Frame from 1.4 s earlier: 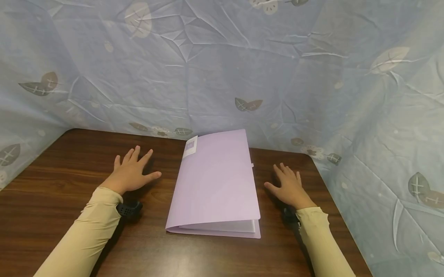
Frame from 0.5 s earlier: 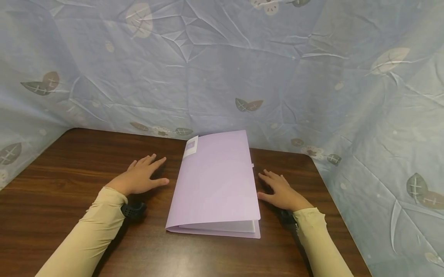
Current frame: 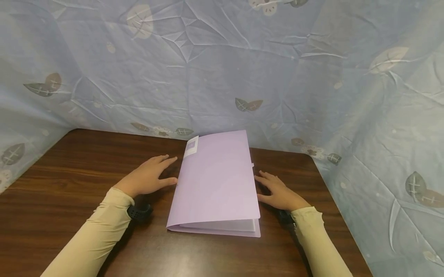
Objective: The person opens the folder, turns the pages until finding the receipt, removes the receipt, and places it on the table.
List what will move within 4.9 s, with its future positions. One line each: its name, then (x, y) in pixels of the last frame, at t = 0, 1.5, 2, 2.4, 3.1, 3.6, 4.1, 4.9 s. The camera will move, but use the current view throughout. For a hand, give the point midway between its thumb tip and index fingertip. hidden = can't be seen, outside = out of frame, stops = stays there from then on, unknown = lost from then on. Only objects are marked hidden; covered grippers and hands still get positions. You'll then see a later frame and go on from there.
purple folder: (216, 185) (216, 184) (216, 183) (217, 182) (216, 181) (209, 181) (206, 179) (184, 181)
left hand: (177, 169) (256, 210) (258, 209) (257, 205) (246, 192) (226, 179) (219, 174) (171, 162)

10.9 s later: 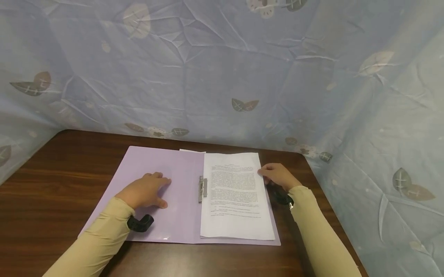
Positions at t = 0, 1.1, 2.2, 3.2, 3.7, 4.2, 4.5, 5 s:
purple folder: (192, 194) (192, 194) (201, 193) (203, 193) stops
white printed top pages: (234, 194) (238, 190) (247, 190) (245, 190) (245, 191) (245, 194) (246, 196) (228, 206)
left hand: (168, 194) (168, 194) (159, 187) stops
right hand: (258, 173) (263, 177) (269, 176) (269, 179) (269, 179) (271, 178) (274, 172) (252, 149)

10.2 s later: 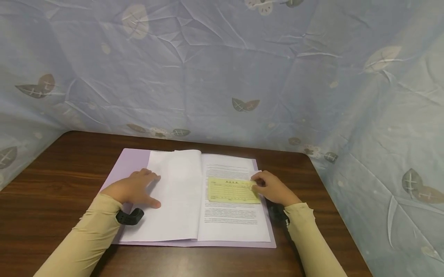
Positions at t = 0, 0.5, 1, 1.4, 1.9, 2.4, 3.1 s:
yellow receipt: (234, 191) (230, 192) (230, 192) (233, 191) (268, 191) (292, 197) (294, 197)
right hand: (251, 184) (251, 184) (252, 185) (254, 182) (286, 180) (306, 185) (308, 189)

